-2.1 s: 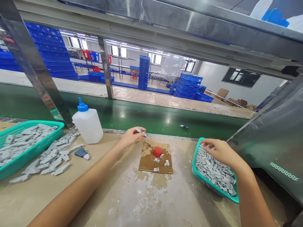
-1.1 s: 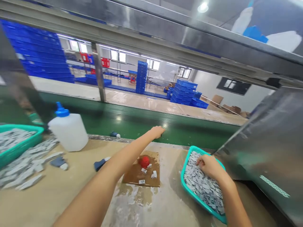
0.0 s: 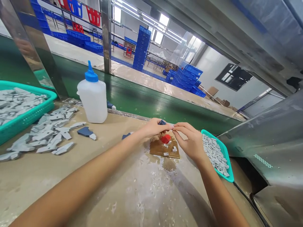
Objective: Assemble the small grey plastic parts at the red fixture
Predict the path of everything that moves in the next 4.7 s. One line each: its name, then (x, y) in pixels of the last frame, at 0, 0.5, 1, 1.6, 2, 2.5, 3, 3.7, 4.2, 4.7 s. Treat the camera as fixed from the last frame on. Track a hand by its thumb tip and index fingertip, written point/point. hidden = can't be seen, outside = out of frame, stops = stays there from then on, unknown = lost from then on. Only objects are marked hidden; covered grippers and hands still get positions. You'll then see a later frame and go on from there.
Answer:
blue and grey plastic assembly: (162, 123) (156, 123) (159, 122) (166, 125) (174, 127) (176, 130) (178, 130) (182, 136) (182, 131) (171, 124)
small grey plastic part: (172, 128) (171, 135) (171, 136) (172, 136) (174, 134) (175, 131) (175, 134) (175, 137) (175, 132) hidden
left hand: (174, 128)/(168, 130) (162, 129)/(157, 123) (164, 126)/(161, 128) (168, 130)/(167, 124) (172, 133)/(170, 128) (173, 135)/(172, 130) (175, 135)/(172, 131) (179, 132)/(173, 125) (176, 127)/(169, 124) (170, 123)/(165, 118)
right hand: (175, 130)/(171, 133) (175, 137)/(172, 138) (175, 137)/(172, 139) (177, 135)/(174, 139) (178, 136)/(175, 139) (178, 134)/(175, 133) (178, 137)/(173, 134) (175, 139)/(173, 137) (176, 135)/(175, 133) (174, 132)/(177, 123)

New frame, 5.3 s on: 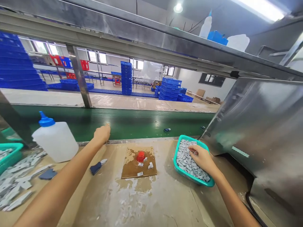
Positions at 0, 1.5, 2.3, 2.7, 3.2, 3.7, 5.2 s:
blue and grey plastic assembly: (167, 130) (131, 155) (122, 148) (131, 148) (137, 148) (138, 150) (86, 136)
blue and grey plastic assembly: hidden (161, 132) (161, 132) (161, 132) (161, 132) (161, 132) (146, 129)
small grey plastic part: hidden hidden (143, 153) (143, 152) (141, 146) (136, 149) hidden
left hand: (106, 133)/(105, 125) (142, 154)/(140, 155) (127, 152)/(126, 148) (132, 150)/(131, 145) (135, 152)/(136, 147) (136, 152)/(137, 145) (145, 134)/(147, 131)
right hand: (191, 152)/(187, 150) (147, 156)/(143, 159) (147, 154)/(144, 158) (146, 152)/(142, 156) (145, 148)/(142, 150) (141, 156)/(135, 152) (185, 144)/(179, 144)

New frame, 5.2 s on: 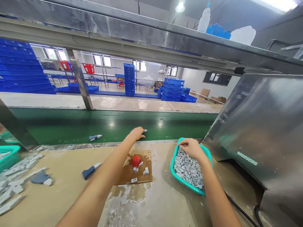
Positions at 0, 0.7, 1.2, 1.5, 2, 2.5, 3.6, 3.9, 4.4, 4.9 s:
blue and grey plastic assembly: (144, 131) (109, 142) (108, 146) (113, 147) (116, 149) (117, 150) (121, 156) (115, 141) (108, 139) (108, 139)
small grey plastic part: (180, 146) (151, 147) (144, 155) (140, 158) (138, 159) (137, 158) (133, 154) hidden hidden hidden
left hand: (143, 136)/(145, 133) (120, 139)/(122, 140) (120, 140)/(122, 141) (124, 145)/(127, 143) (126, 150)/(129, 146) (127, 146)/(129, 146) (133, 155)/(134, 150) (123, 146)/(123, 135) (129, 136)/(129, 126) unknown
right hand: (184, 148)/(177, 147) (150, 150)/(151, 145) (143, 157)/(143, 155) (142, 159)/(136, 157) (141, 159)/(137, 162) (140, 157)/(137, 160) (136, 160)/(131, 159) (165, 147)/(160, 143) (185, 154)/(180, 154) (183, 153)/(180, 150)

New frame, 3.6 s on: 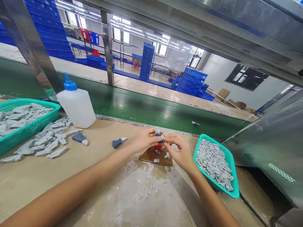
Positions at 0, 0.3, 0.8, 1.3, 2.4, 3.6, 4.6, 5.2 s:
blue and grey plastic assembly: (160, 136) (148, 120) (142, 117) (142, 117) (142, 117) hidden hidden hidden
blue and grey plastic assembly: (196, 124) (196, 124) (196, 124) hidden (149, 114) (148, 118) (159, 131) (163, 129)
small grey plastic part: hidden hidden hidden hidden (197, 136) (162, 142) (166, 134) hidden
left hand: (165, 138)/(163, 134) (152, 127)/(151, 117) (150, 119)/(151, 109) unknown
right hand: (166, 144)/(161, 142) (191, 139)/(186, 133) (205, 150)/(200, 148) (204, 148)/(201, 145) (196, 138)/(197, 138) (165, 144)/(161, 146) (166, 135)/(165, 135) (167, 135)/(163, 129)

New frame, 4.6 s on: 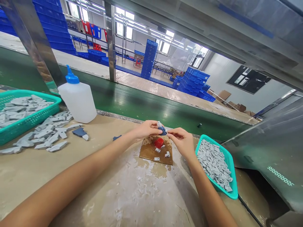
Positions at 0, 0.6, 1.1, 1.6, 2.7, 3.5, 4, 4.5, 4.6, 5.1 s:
blue and grey plastic assembly: (162, 129) (166, 128) (165, 123) hidden (100, 106) (100, 106) (100, 106) hidden hidden hidden
blue and grey plastic assembly: (199, 125) (199, 125) (199, 125) (199, 125) (156, 117) (153, 116) (154, 119) (155, 120) (156, 120) (158, 124)
small grey plastic part: hidden hidden hidden hidden (206, 141) (167, 133) (165, 138) stops
left hand: (165, 133)/(165, 130) (168, 131)/(167, 126) (166, 125)/(164, 121) (142, 117)/(144, 106) (161, 120)/(161, 116) (157, 116)/(156, 114) (156, 118)/(157, 116) (156, 121)/(158, 118) (156, 121)/(159, 118) (161, 126)/(162, 123)
right hand: (168, 134)/(166, 133) (168, 133)/(165, 128) (171, 132)/(171, 120) (205, 149)/(198, 147) (208, 145)/(205, 142) (168, 137)/(164, 133) (167, 141)/(162, 139) (165, 142)/(161, 145) (165, 142)/(161, 145) (167, 139)/(163, 142)

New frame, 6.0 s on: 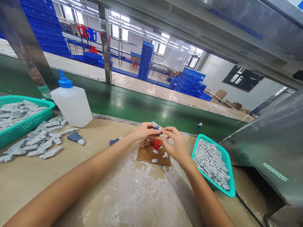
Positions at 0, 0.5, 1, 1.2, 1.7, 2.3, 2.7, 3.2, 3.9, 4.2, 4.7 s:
blue and grey plastic assembly: (157, 127) (131, 114) (118, 116) (118, 116) (118, 116) (118, 116) (118, 116) (118, 116) hidden hidden hidden
blue and grey plastic assembly: (199, 125) (199, 125) (199, 125) (194, 123) (191, 127) (143, 121) (138, 122) (143, 126) (141, 134) (147, 132) (149, 128)
small grey plastic part: hidden hidden hidden hidden (206, 143) (170, 134) (161, 140) (160, 142) (160, 138) (163, 135) (168, 132)
left hand: (163, 131)/(162, 129) (135, 118)/(138, 113) (178, 124)/(180, 111) (185, 126)/(186, 119) (178, 125)/(178, 121) (153, 121)/(150, 118) (151, 122)/(149, 119) (151, 126)/(150, 122) (151, 123)/(153, 126) (153, 128)/(156, 127) (155, 133)/(156, 128)
right hand: (163, 137)/(158, 132) (206, 150)/(198, 145) (205, 149)/(198, 147) (206, 146)/(200, 139) (207, 146)/(203, 142) (172, 134)/(175, 133) (164, 142)/(163, 141) (163, 144)/(159, 144) (164, 142)/(159, 143) (167, 138)/(163, 138) (170, 135)/(169, 134)

